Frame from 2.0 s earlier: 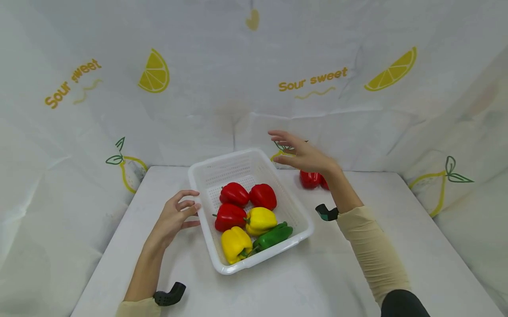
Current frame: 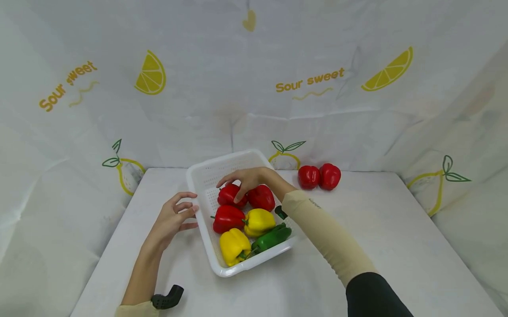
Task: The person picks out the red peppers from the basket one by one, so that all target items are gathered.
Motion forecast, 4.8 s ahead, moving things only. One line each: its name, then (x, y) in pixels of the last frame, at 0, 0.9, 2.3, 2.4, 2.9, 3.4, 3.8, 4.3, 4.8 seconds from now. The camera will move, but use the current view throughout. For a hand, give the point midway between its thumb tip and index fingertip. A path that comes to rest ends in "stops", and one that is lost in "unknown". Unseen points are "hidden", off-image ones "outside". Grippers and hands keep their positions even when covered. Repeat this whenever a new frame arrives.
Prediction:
red bell pepper: (232, 195) (233, 196) (238, 174) (240, 173) (250, 165) (269, 160) (287, 158) (312, 155) (334, 160)
right hand: (232, 196) (232, 198) (241, 175) (242, 174) (254, 165) (274, 158) (292, 156) (318, 153) (340, 157)

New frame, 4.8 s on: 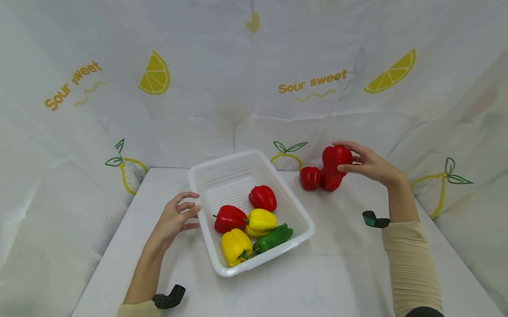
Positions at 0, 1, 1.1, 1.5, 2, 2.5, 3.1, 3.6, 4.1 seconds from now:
red bell pepper: (337, 161) (354, 175) (355, 175) (356, 179) (355, 181) (354, 181) stops
right hand: (342, 158) (360, 169) (361, 170) (361, 173) (360, 175) (360, 174) (357, 173) (357, 173) (361, 168)

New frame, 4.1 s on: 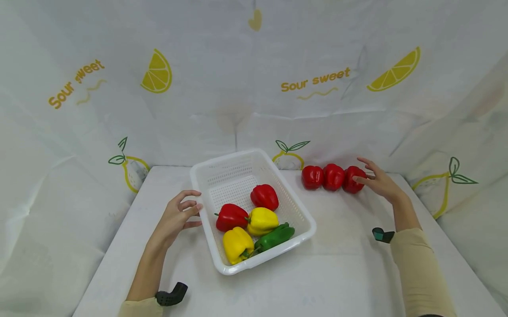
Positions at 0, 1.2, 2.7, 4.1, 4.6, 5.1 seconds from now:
right hand: (364, 167) (338, 157) (268, 152) (256, 194) (256, 197) (257, 199)

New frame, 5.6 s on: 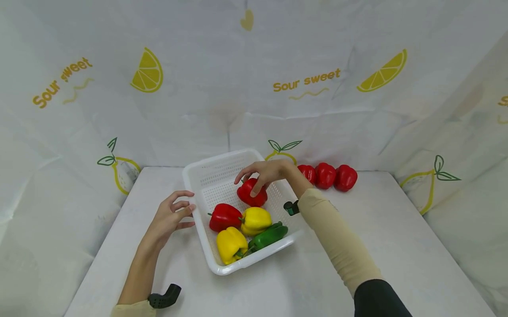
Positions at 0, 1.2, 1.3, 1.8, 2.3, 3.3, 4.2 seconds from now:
red bell pepper: (252, 192) (261, 174) (263, 174) (275, 167) (291, 167) (303, 183) (305, 199)
right hand: (250, 192) (263, 172) (264, 171) (280, 163) (296, 162) (308, 181) (310, 195)

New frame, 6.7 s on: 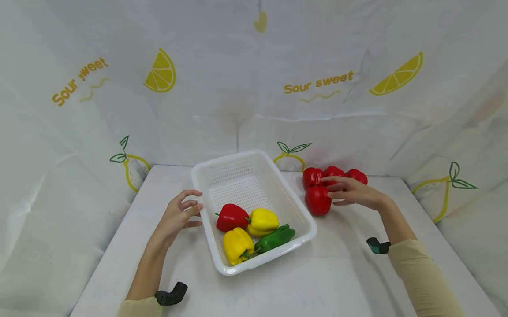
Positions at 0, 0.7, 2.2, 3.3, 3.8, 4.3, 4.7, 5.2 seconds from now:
red bell pepper: (232, 217) (232, 217) (232, 217) (232, 217) (232, 217) (232, 217) (231, 216) (235, 205)
right hand: (332, 191) (329, 182) (271, 185) (231, 211) (229, 218) (232, 224) (234, 223) (237, 209)

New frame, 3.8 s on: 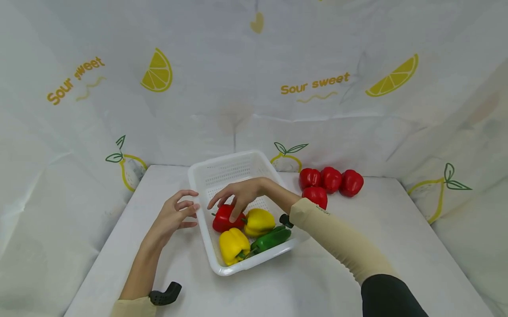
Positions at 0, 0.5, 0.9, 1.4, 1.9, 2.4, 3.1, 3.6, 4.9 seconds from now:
red bell pepper: (228, 218) (228, 217) (228, 216) (231, 205) (234, 196) (245, 185) (274, 177) (307, 172) (344, 195)
white plastic basket: (247, 210) (247, 210) (247, 210) (247, 210) (247, 210) (247, 210) (244, 209) (236, 208) (230, 209)
right hand: (226, 218) (229, 224) (230, 223) (233, 209) (238, 199) (250, 187) (282, 177) (316, 172) (352, 196)

